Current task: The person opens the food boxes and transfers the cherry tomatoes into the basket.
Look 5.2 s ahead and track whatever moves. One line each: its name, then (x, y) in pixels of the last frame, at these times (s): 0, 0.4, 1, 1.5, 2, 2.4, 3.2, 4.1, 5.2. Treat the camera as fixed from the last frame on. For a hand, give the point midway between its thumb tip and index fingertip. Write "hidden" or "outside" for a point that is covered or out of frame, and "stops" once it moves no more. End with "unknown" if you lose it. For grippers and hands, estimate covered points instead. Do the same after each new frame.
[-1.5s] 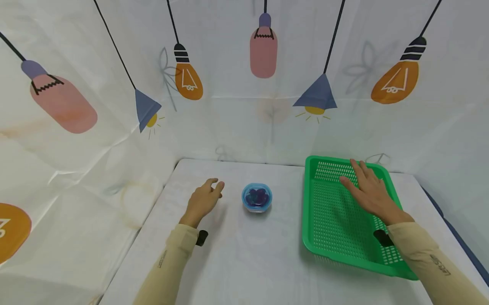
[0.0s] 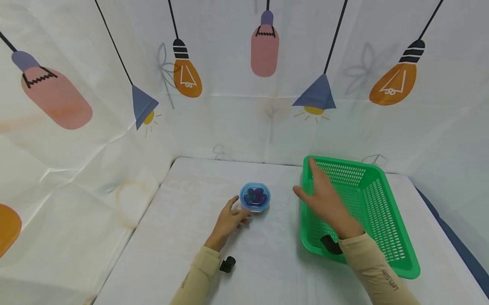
blue plastic box lid: (254, 195) (254, 195) (254, 195) (254, 195) (255, 194) (255, 194) (255, 184) (257, 171) (269, 177)
right hand: (305, 174) (275, 184) (264, 198) (262, 206) (262, 209) (261, 208) (265, 193) (272, 177) (276, 188)

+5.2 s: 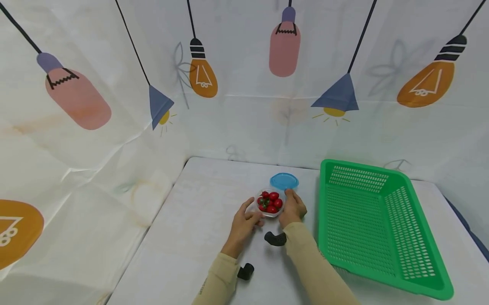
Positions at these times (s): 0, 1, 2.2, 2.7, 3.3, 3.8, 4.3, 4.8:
right hand: (291, 192) (293, 195) (263, 208) (261, 208) (262, 210) (263, 209) (264, 208) (262, 203)

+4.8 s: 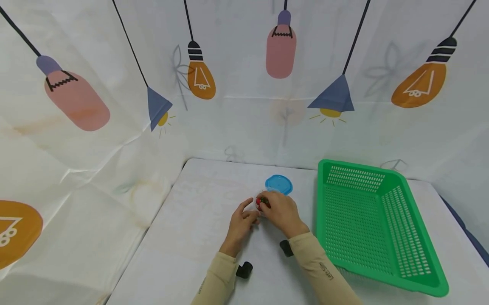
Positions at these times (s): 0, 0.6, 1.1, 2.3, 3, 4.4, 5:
red cherry tomato: (259, 202) (270, 170) (313, 152) (336, 172) (329, 190) stops
right hand: (260, 203) (274, 172) (318, 153) (341, 174) (336, 191) (333, 169) (302, 161)

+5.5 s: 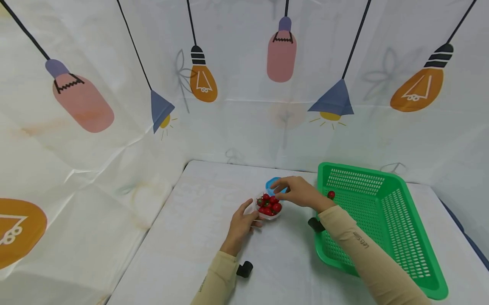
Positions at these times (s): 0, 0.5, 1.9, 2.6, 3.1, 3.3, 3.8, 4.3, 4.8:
red cherry tomato: hidden hidden (261, 209) (262, 209) (262, 207) (262, 205) (267, 199) (277, 190) (290, 181)
right hand: (275, 195) (268, 210) (262, 213) (263, 213) (262, 211) (263, 209) (267, 203) (278, 194) (291, 184)

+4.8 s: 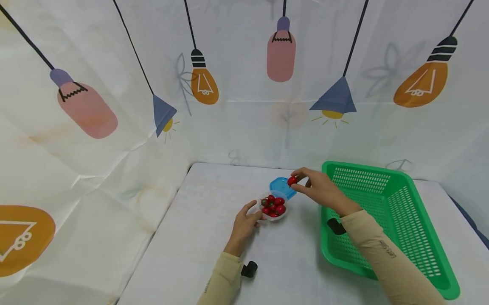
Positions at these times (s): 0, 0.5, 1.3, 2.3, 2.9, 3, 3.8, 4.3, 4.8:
red cherry tomato: (293, 181) (318, 168) (349, 182) (348, 198) (353, 196) stops
right hand: (294, 184) (321, 171) (354, 186) (353, 202) (350, 184) (348, 177) (303, 183) (280, 205) (277, 214)

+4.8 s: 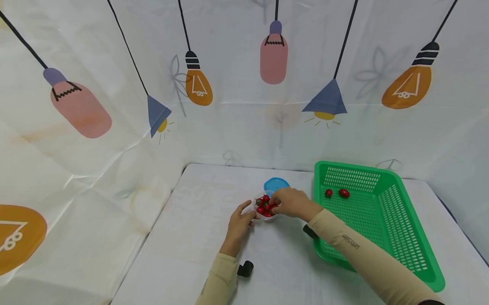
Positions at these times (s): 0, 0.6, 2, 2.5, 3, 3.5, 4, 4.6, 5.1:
red cherry tomato: hidden (268, 207) (266, 204) (276, 196) (289, 183) (308, 172) (325, 170) (343, 175) (351, 185)
right hand: (273, 212) (271, 215) (268, 213) (275, 199) (289, 185) (309, 173) (327, 171) (344, 177) (352, 186)

